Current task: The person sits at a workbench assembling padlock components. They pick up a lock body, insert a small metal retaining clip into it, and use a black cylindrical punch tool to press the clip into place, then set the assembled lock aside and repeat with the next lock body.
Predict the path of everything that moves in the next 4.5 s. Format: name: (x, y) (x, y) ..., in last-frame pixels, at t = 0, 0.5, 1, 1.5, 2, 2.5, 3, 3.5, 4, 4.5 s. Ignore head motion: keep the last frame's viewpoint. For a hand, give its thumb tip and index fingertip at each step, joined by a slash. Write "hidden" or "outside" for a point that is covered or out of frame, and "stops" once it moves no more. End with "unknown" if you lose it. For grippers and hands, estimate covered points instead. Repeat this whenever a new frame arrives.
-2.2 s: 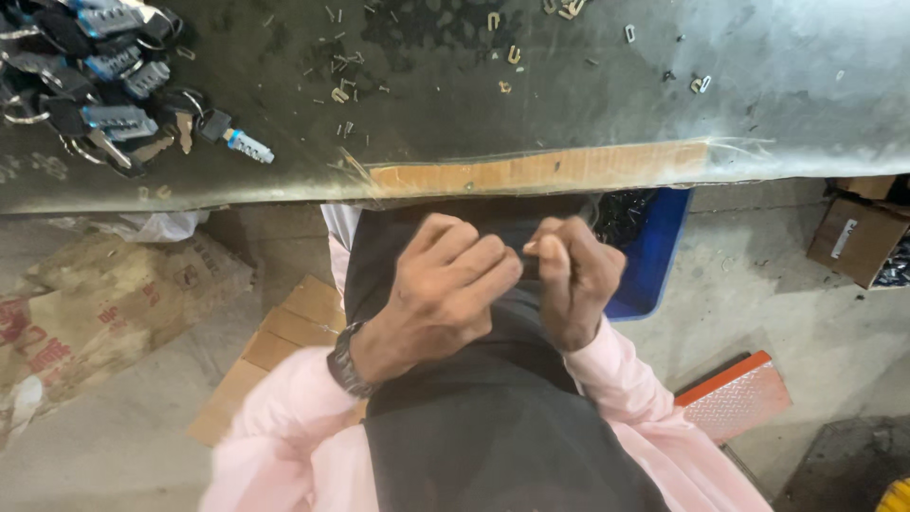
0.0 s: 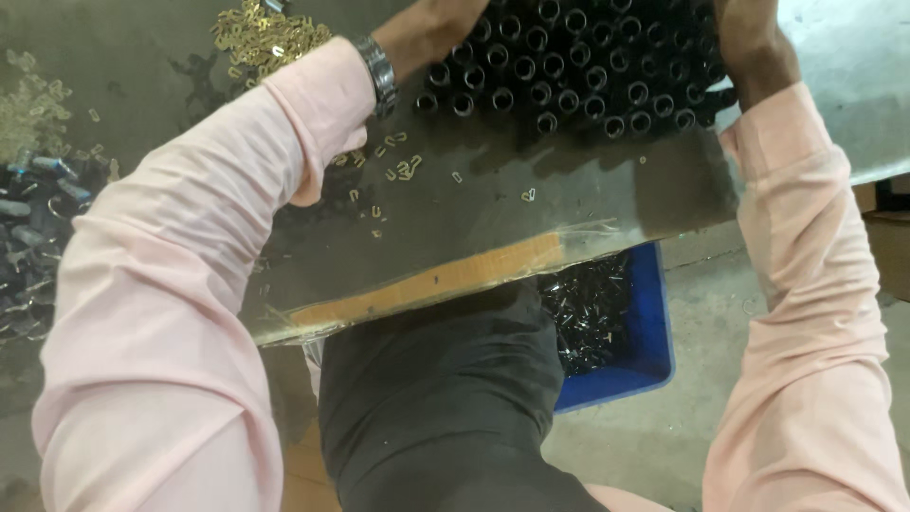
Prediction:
silver and blue lock cylinder with key: hidden hidden hidden hidden (164, 219) (340, 330) (473, 322) (412, 313) (406, 323) (403, 330)

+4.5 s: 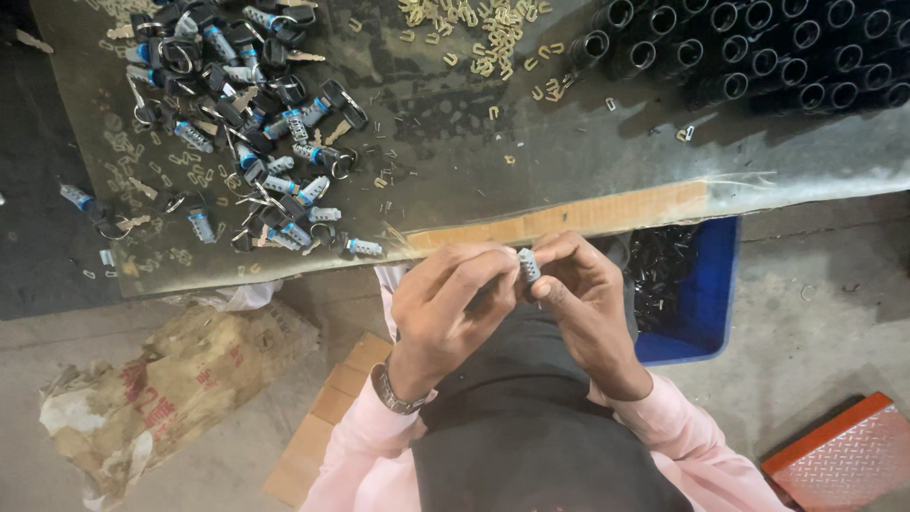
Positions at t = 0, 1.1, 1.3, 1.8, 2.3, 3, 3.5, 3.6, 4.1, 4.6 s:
silver and blue lock cylinder with key: (528, 265) (523, 257) (523, 256) (506, 266) (476, 268) (517, 278) (546, 302) (552, 301) (574, 296) hidden
black tubular lock housing: (596, 47) (596, 47) (596, 47) (596, 47) (606, 49) (570, 268) (564, 305) (566, 304) (589, 296) hidden
left hand: (511, 270)/(503, 257) (502, 261)/(493, 253) (507, 258)/(497, 246) (503, 273)/(511, 254) (474, 285)/(486, 249) (500, 283)/(507, 277) (526, 306)/(535, 303) (531, 307)/(538, 304) (568, 300)/(565, 285) (380, 271)/(368, 241)
right hand: (534, 282)/(536, 264) (537, 274)/(537, 259) (536, 275)/(537, 258) (555, 272)/(558, 240) (592, 72)/(610, 29) (609, 251)/(573, 248) (550, 260)/(552, 292) (559, 262)/(556, 293) (604, 259)/(592, 291) (708, 281)/(703, 270)

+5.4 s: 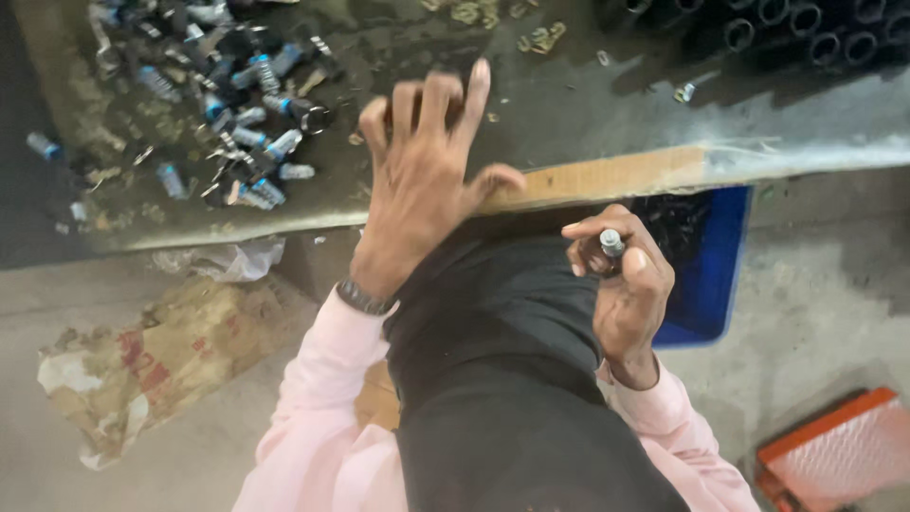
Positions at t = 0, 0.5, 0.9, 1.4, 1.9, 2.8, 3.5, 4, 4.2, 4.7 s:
silver and blue lock cylinder with key: (611, 242) (589, 238) (555, 225) (547, 220) (535, 227) (532, 258) (506, 264) (505, 248) (520, 247) (531, 250)
black tubular lock housing: hidden hidden hidden hidden hidden hidden hidden (803, 167) (668, 211) (598, 256)
small brass retaining clip: hidden hidden (476, 204) (492, 214) (500, 205) hidden hidden hidden hidden hidden
left hand: (535, 176)/(481, 61) (520, 234)/(513, 169) (463, 221)/(464, 187) (479, 213)/(479, 201) (489, 220)/(492, 198) (515, 260)/(513, 222) (517, 277)/(510, 248) (490, 250)/(525, 239) (510, 256)/(516, 253) (512, 258)/(520, 262)
right hand: (633, 243)/(579, 231) (626, 233)/(578, 234) (554, 249)/(559, 219) (560, 230)/(539, 213) (543, 248)/(531, 223) (530, 282)/(540, 265) (800, 105)/(858, 57) (787, 188)/(838, 164) (675, 231)/(687, 196) (641, 251)/(606, 235)

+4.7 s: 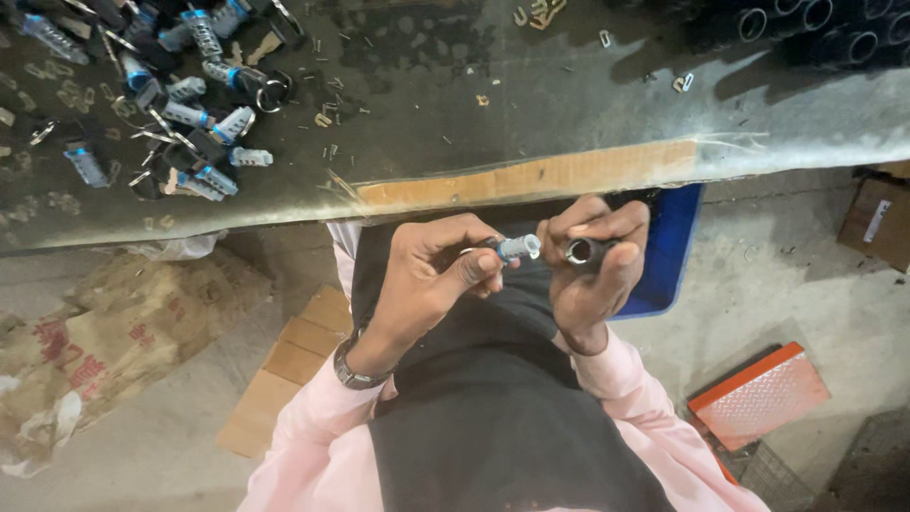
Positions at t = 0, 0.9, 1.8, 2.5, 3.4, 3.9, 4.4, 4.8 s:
black tubular lock housing: (584, 253) (603, 286) hidden hidden hidden hidden hidden hidden
silver and blue lock cylinder with key: (250, 156) (250, 156) (325, 149) (610, 224) (537, 247) (472, 264) (400, 290) (442, 267)
left hand: (497, 256)/(504, 258) (556, 320)/(553, 259) (350, 154)/(310, 158) (505, 228)/(490, 159) (498, 245)/(503, 228) (448, 267)/(434, 244) (417, 299)/(400, 272) (451, 286)/(461, 247)
right hand: (632, 252)/(592, 230) (657, 273)/(622, 270) (420, 231)/(458, 133) (612, 238)/(593, 223) (537, 275)/(548, 242) (473, 289)/(502, 269) (625, 93)/(659, 86) (624, 29)/outside

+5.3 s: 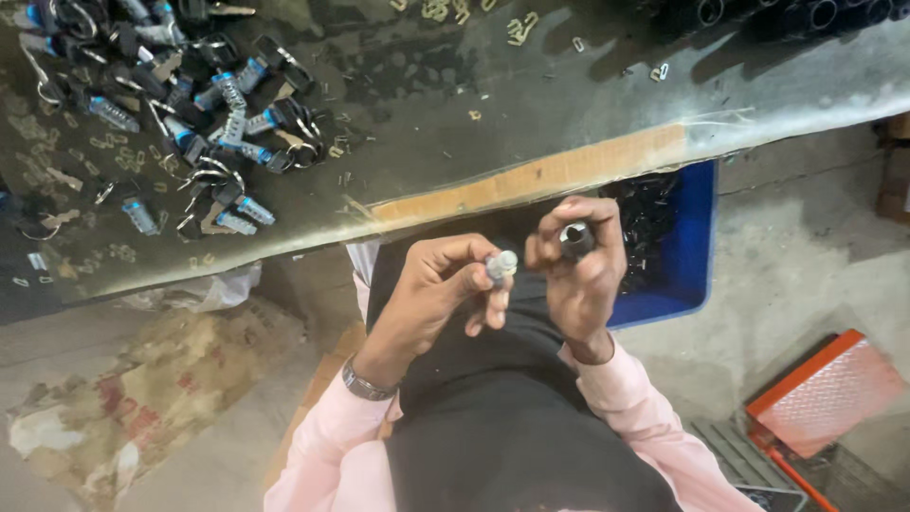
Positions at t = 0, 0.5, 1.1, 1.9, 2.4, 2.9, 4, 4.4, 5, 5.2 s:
silver and blue lock cylinder with key: (500, 266) (534, 263) (557, 277) hidden hidden hidden hidden hidden hidden hidden
black tubular lock housing: (574, 239) (566, 265) (569, 283) hidden hidden hidden hidden hidden hidden hidden
silver and blue lock cylinder with key: hidden hidden hidden hidden (540, 206) (640, 256) (536, 234) (531, 238) (543, 275) (534, 270)
left hand: (488, 268)/(497, 279) (519, 270)/(507, 262) (539, 297)/(560, 272) (280, 76)/(275, 34) (518, 237)/(507, 226) (468, 88)/(505, 54) (494, 238)/(493, 209) (504, 237)/(507, 219) (540, 279)/(543, 250) (539, 278)/(536, 255)
right hand: (572, 253)/(572, 216) (589, 246)/(572, 251) (568, 251)/(567, 277) (514, 266)/(511, 248) (569, 185)/(514, 186) (628, 244)/(587, 252) (534, 256)/(537, 229) (532, 259)/(545, 241) (559, 279)/(568, 257) (695, 115)/(723, 111)

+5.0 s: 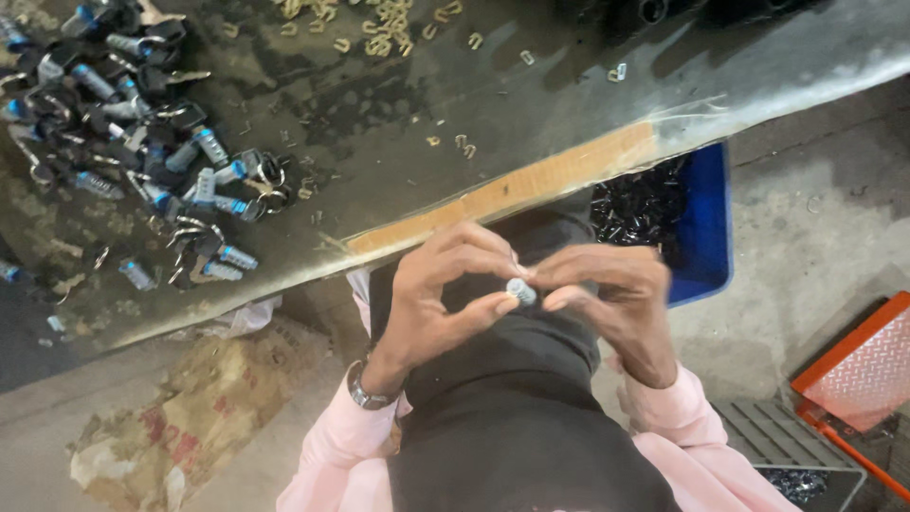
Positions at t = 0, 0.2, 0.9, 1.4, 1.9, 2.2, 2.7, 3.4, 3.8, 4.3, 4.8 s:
silver and blue lock cylinder with key: (520, 292) (507, 289) (472, 282) (523, 271) (548, 283) hidden hidden hidden hidden hidden hidden
black tubular lock housing: hidden hidden (634, 206) (562, 272) (568, 283) (656, 235) hidden hidden hidden hidden hidden
silver and blue lock cylinder with key: (230, 172) (230, 172) (230, 172) (230, 172) (230, 172) (230, 172) (241, 178) (562, 245) (506, 258) (510, 252) (503, 256)
left hand: (514, 298)/(513, 270) (516, 296)/(507, 274) (468, 279)/(478, 266) (502, 277)/(493, 265) (522, 304)/(526, 282) (315, 231)/(308, 194) (266, 186)/(240, 174) (453, 239)/(452, 227) (458, 264)/(461, 249) (464, 265)/(463, 249) (482, 261)/(476, 245)
right hand: (540, 292)/(547, 269) (657, 115)/(687, 106) (639, 226)/(652, 192) (587, 248)/(560, 254) (570, 256)/(563, 274) (696, 245)/(708, 222) (483, 285)/(520, 226) (549, 257)/(542, 228) (502, 280)/(509, 246) (516, 275)/(496, 254) (500, 273)/(498, 258)

